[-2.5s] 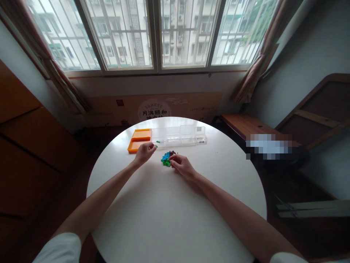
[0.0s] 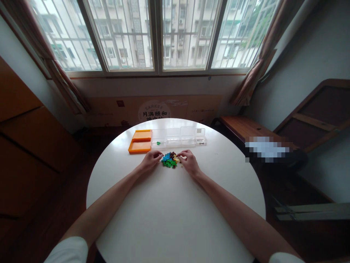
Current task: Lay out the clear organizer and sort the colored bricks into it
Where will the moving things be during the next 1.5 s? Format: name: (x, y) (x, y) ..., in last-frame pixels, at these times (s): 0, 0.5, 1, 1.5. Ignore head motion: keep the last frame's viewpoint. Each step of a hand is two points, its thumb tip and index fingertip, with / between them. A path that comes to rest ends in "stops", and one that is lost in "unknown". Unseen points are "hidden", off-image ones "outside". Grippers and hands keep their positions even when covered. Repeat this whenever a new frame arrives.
left hand: (163, 156)/(163, 158) (170, 163)/(166, 169) (172, 164)/(171, 168) (172, 164)/(171, 168)
right hand: (178, 156)/(177, 156) (172, 159)/(172, 160) stops

